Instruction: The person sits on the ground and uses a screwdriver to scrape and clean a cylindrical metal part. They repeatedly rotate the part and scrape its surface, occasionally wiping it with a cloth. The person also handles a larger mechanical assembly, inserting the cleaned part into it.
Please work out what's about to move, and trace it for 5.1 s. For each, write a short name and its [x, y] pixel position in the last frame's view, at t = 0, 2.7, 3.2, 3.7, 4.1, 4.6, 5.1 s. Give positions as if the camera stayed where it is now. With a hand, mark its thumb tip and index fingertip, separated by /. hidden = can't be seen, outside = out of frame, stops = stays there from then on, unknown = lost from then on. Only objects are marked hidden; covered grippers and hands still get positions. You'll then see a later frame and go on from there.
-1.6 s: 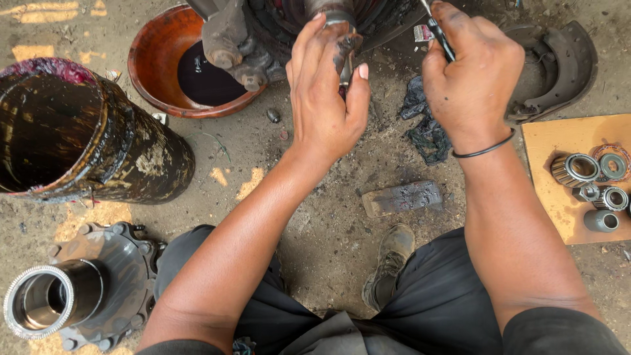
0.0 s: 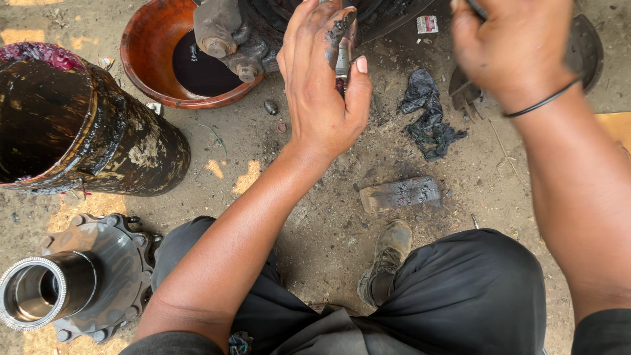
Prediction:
left hand: [358, 61]/[345, 12] [347, 55]/[316, 4] [346, 57]/[307, 0] [348, 60]/[314, 1] [349, 63]/[318, 4] stops

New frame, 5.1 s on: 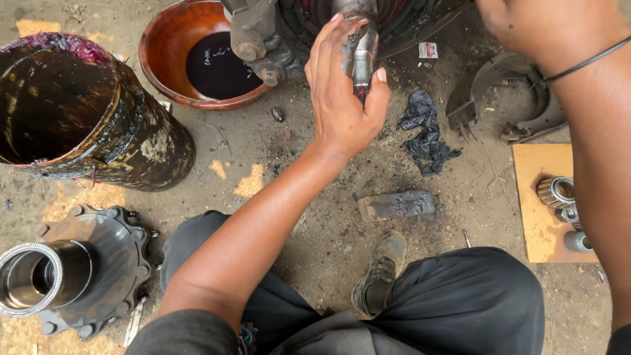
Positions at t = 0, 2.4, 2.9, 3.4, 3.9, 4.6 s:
black-handled screwdriver: hidden hidden [441, 2] [440, 3] [439, 5] [411, 32]
left hand: [377, 77]/[360, 26] [375, 61]/[356, 38] [378, 61]/[355, 32] stops

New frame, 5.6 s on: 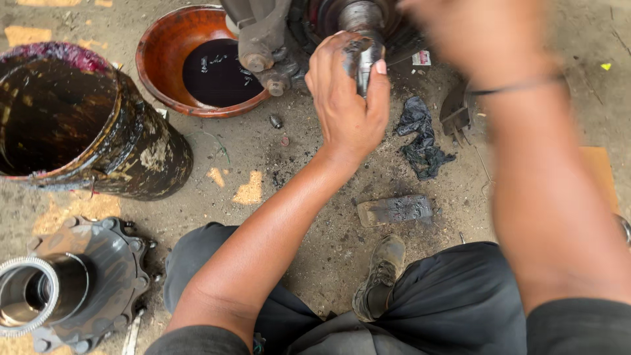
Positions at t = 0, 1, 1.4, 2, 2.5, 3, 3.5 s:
black-handled screwdriver: hidden [449, 54] [450, 36] [425, 123] [453, 35] [437, 54] [451, 33]
left hand: [378, 68]/[363, 42] [387, 71]/[374, 35] [383, 66]/[371, 34] [380, 68]/[366, 33] [380, 65]/[373, 40] [378, 66]/[366, 36] [379, 64]/[368, 36]
right hand: [391, 19]/[415, 12] [459, 64]/[455, 41] [452, 40]/[447, 17] [425, 118]/[424, 107] [453, 44]/[454, 29] [437, 58]/[440, 48] [457, 42]/[457, 29]

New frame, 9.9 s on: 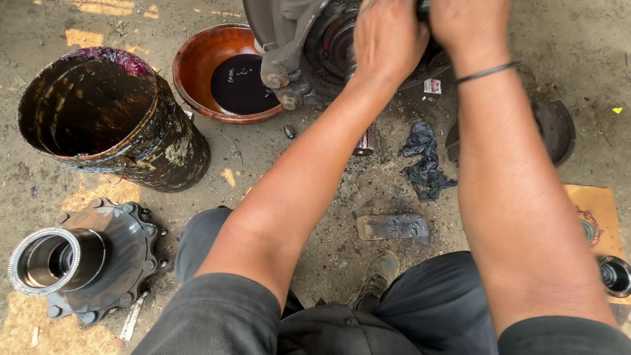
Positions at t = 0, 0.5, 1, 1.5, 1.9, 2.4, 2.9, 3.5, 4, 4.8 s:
black-handled screwdriver: hidden hidden hidden hidden hidden hidden hidden [423, 100] [442, 117] [428, 136]
left hand: [410, 22]/[412, 0] [443, 56]/[452, 40] [454, 74]/[452, 62] [450, 63]/[445, 58] [436, 82]/[437, 74] [444, 80]/[440, 70] [426, 73]/[421, 63] [415, 76]/[416, 63] [380, 56]/[382, 52] [386, 76]/[382, 79]

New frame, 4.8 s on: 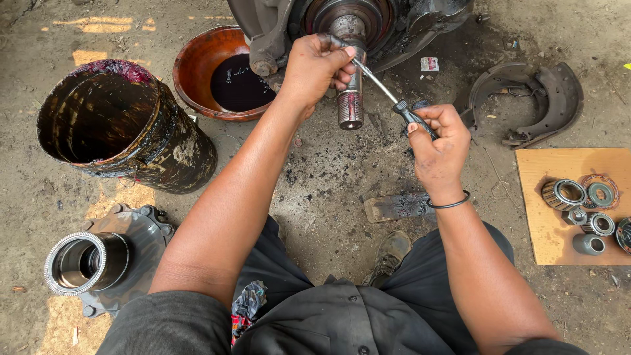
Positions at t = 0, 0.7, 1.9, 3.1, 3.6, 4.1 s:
black-handled screwdriver: [399, 106] [405, 106] [373, 45] [366, 37] [359, 30] [359, 46]
left hand: [350, 51]/[348, 54] [315, 70]/[308, 89] [366, 50]/[356, 9] [360, 41]/[349, 8] [353, 33]/outside [356, 54]/[359, 29]
right hand: [412, 123]/[419, 115] [418, 120]/[421, 116] [379, 55]/[380, 37] [365, 44]/[369, 26] [360, 34]/[364, 23] [354, 52]/[363, 40]

